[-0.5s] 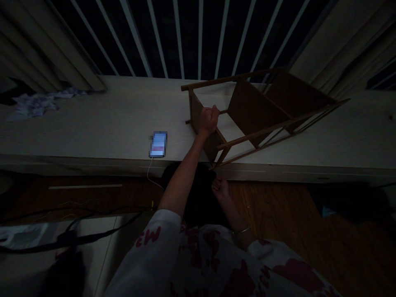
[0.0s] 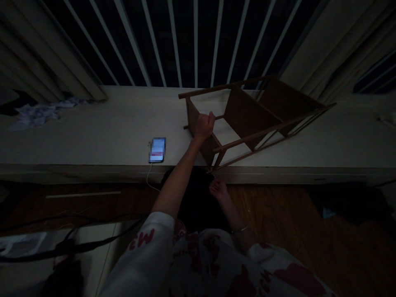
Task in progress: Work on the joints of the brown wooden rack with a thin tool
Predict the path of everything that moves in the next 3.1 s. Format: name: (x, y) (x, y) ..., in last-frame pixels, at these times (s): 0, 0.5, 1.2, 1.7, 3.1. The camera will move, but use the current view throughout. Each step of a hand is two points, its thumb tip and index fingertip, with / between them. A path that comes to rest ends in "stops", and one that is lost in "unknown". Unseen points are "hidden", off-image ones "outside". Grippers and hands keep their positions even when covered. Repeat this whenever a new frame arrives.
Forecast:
brown wooden rack: (249, 120) (249, 115) (249, 114) (248, 114) (235, 106)
thin metal tool: (213, 177) (207, 169) (208, 172) stops
left hand: (213, 112)/(212, 126) (214, 111)/(209, 120) (237, 132)/(222, 133) (229, 130)/(216, 131) (196, 111)/(191, 107)
right hand: (214, 181)/(219, 183) (208, 174)/(211, 174) (208, 175)/(211, 176) (213, 176)/(212, 179) (213, 174)/(210, 179)

